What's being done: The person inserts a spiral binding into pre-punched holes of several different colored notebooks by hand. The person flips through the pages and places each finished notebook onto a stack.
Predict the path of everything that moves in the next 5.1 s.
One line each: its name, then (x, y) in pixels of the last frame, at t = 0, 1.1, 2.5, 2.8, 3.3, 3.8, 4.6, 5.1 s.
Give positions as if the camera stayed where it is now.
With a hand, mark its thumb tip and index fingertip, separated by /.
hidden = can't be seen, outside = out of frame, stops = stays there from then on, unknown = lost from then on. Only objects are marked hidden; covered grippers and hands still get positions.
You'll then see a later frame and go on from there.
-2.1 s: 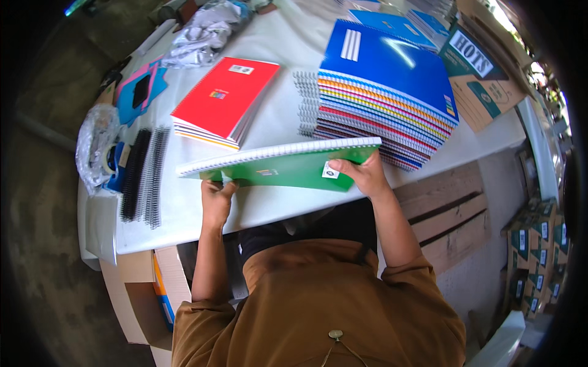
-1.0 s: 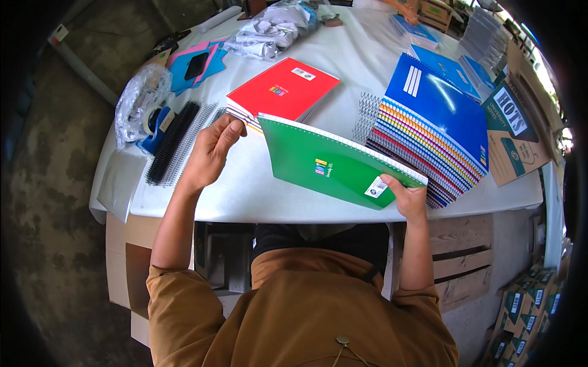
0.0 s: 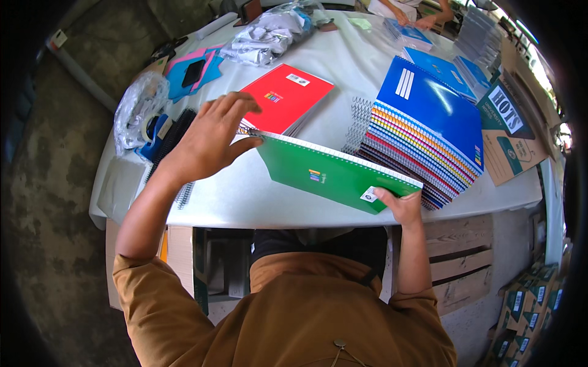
green notebook: (333, 172) (311, 193) (329, 214) (329, 196) (334, 207) (296, 173) (346, 222) (282, 164)
black spiral coil: (244, 131) (223, 128) (244, 165) (219, 124) (256, 144) (285, 146) (254, 137) (310, 153)
left hand: (247, 136)/(251, 114) (260, 168)/(206, 122) (279, 180)/(214, 125) (305, 157)/(287, 144) (314, 228)/(304, 186) (336, 245)/(331, 182) (354, 270)/(365, 213) (373, 204)/(382, 190)
right hand: (376, 185)/(376, 174) (352, 215)/(351, 195) (356, 226)/(355, 209) (362, 211)/(359, 198) (360, 217)/(358, 201) (358, 211)/(354, 195) (340, 219)/(340, 195) (344, 202)/(348, 193)

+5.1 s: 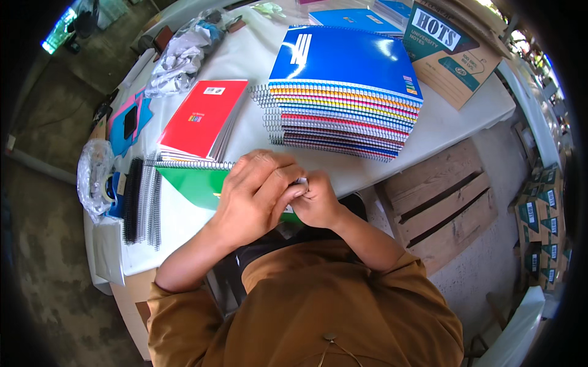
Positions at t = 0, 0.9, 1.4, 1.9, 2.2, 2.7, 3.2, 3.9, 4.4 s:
green notebook: (204, 183) (350, 36) (341, 58) stops
red notebook: (202, 117) (202, 117) (202, 117) (198, 115) (185, 165) (240, 214) (243, 176) (230, 182) (225, 183)
black spiral coil: (216, 166) (352, 76) (334, 86) (341, 86) stops
left hand: (297, 188)/(296, 172) (294, 78)/(289, 59) (252, 59)/(248, 68) (195, 139)/(194, 143) (155, 230)/(158, 222) (190, 247)/(181, 224) (217, 203)/(217, 195) (154, 178)/(152, 182) (155, 181)/(165, 192)
right hand: (275, 195)/(276, 185) (422, 97)/(411, 79) (415, 88)/(419, 76) (300, 184)/(299, 164) (309, 161)/(283, 169) (270, 188)/(263, 181) (283, 174)/(283, 163) (293, 165)/(285, 153) (294, 161)/(287, 148)

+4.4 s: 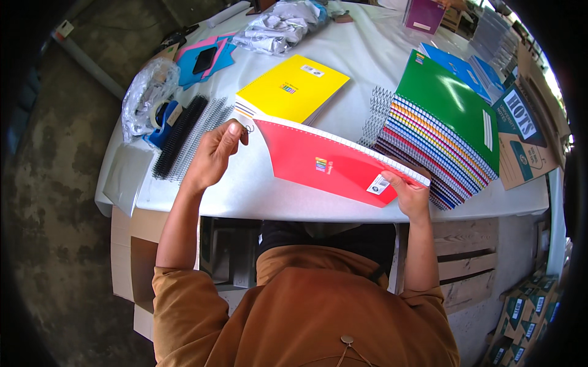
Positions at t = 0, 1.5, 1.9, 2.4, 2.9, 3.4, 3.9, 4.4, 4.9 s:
black spiral coil: (248, 128) (248, 137) (244, 132) (240, 127) (229, 143) (240, 130) (252, 115) (251, 120) (250, 126)
left hand: (239, 126)/(240, 143) (247, 146)/(254, 136) (245, 143)/(253, 147) (252, 129)/(254, 115) (253, 129)/(253, 116) (253, 115)/(256, 122) (263, 106)/(261, 92) (257, 126)/(260, 107) (254, 140)/(260, 113)
right hand: (385, 174)/(383, 159) (385, 180)/(381, 169) (384, 183)/(380, 171) (384, 182)/(383, 173) (381, 180)/(381, 168) (382, 176)/(381, 167) (383, 184)/(378, 168) (377, 189)/(374, 173) (373, 195)/(370, 175)

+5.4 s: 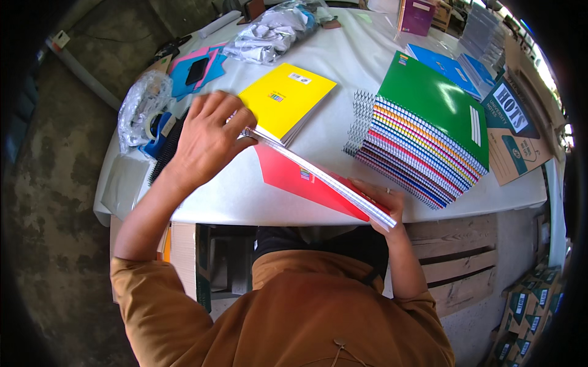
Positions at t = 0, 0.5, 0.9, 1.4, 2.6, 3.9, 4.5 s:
red notebook: (314, 182) (314, 190) (315, 201) (313, 196) (321, 192) (324, 196) (318, 184)
black spiral coil: (244, 133) (222, 135) (208, 140) (218, 140) (224, 133) (241, 147) (270, 144)
left hand: (252, 144)/(250, 110) (291, 217)/(267, 158) (241, 178)/(165, 137) (278, 211)/(230, 163) (291, 205)/(268, 145) (329, 216)/(308, 154) (327, 247)/(328, 190)
right hand: (358, 203)/(356, 182) (355, 214)/(356, 195) (348, 217)/(347, 199) (349, 211)/(348, 193) (352, 210)/(351, 188) (344, 208)/(341, 191) (342, 200)/(334, 180)

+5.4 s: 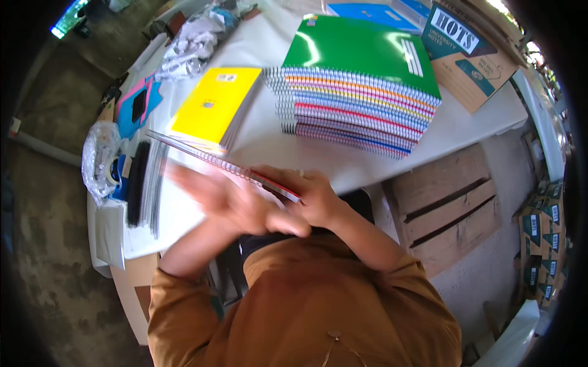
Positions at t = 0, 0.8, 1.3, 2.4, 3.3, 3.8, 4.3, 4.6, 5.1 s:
red notebook: (253, 177) (233, 195) outside (367, 49) stops
yellow notebook: (215, 105) (215, 105) (215, 105) (215, 105) (175, 101) (205, 102) (214, 99) (215, 100) (206, 98)
black spiral coil: (221, 163) (168, 186) outside hidden hidden hidden hidden hidden hidden
left hand: (314, 219)/(275, 182) (278, 194)/(264, 174) (257, 10)/outside (292, 44)/(283, 68) (159, 138)/(153, 129) (218, 118)/(215, 113) (223, 119)/(220, 115) (229, 125)/(223, 116) (206, 110)/(201, 105)
right hand: (267, 200)/(256, 171) (253, 195)/(241, 166) (450, 65)/(465, 72) (435, 84)/(432, 91) (316, 158)/(316, 152) (278, 176)/(276, 168) (278, 177)/(275, 169) (278, 179)/(275, 171) (275, 176)/(273, 166)

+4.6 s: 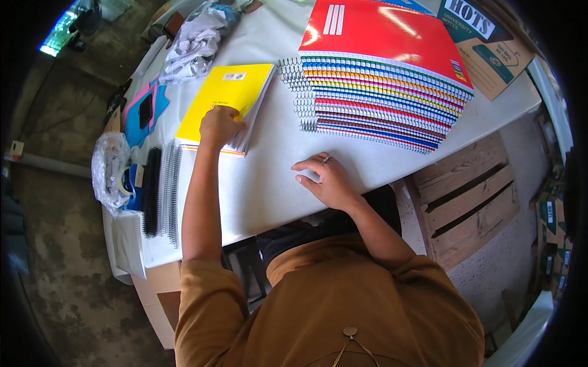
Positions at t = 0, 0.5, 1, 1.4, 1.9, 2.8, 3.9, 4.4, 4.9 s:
yellow notebook: (226, 99) (215, 98) (264, 200) (247, 176) (249, 181) (237, 187) (250, 196) (250, 196) (255, 197)
black spiral coil: hidden hidden hidden hidden hidden (179, 163) (176, 229) (173, 250) (177, 227)
left hand: (244, 124)/(236, 115) (217, 111)/(211, 106) (243, 254)/(246, 245) (228, 205)/(224, 194) (176, 176)/(164, 173) (174, 167)/(181, 175) (186, 183)/(185, 168) (178, 174)/(190, 189) (173, 170)/(185, 183)
right hand: (301, 179)/(297, 171) (298, 177)/(295, 166) (281, 171)/(273, 167) (298, 165)/(288, 146) (305, 155)/(295, 141) (331, 147)/(322, 129) (342, 159)/(327, 146) (346, 159)/(330, 145) (350, 170)/(335, 152)

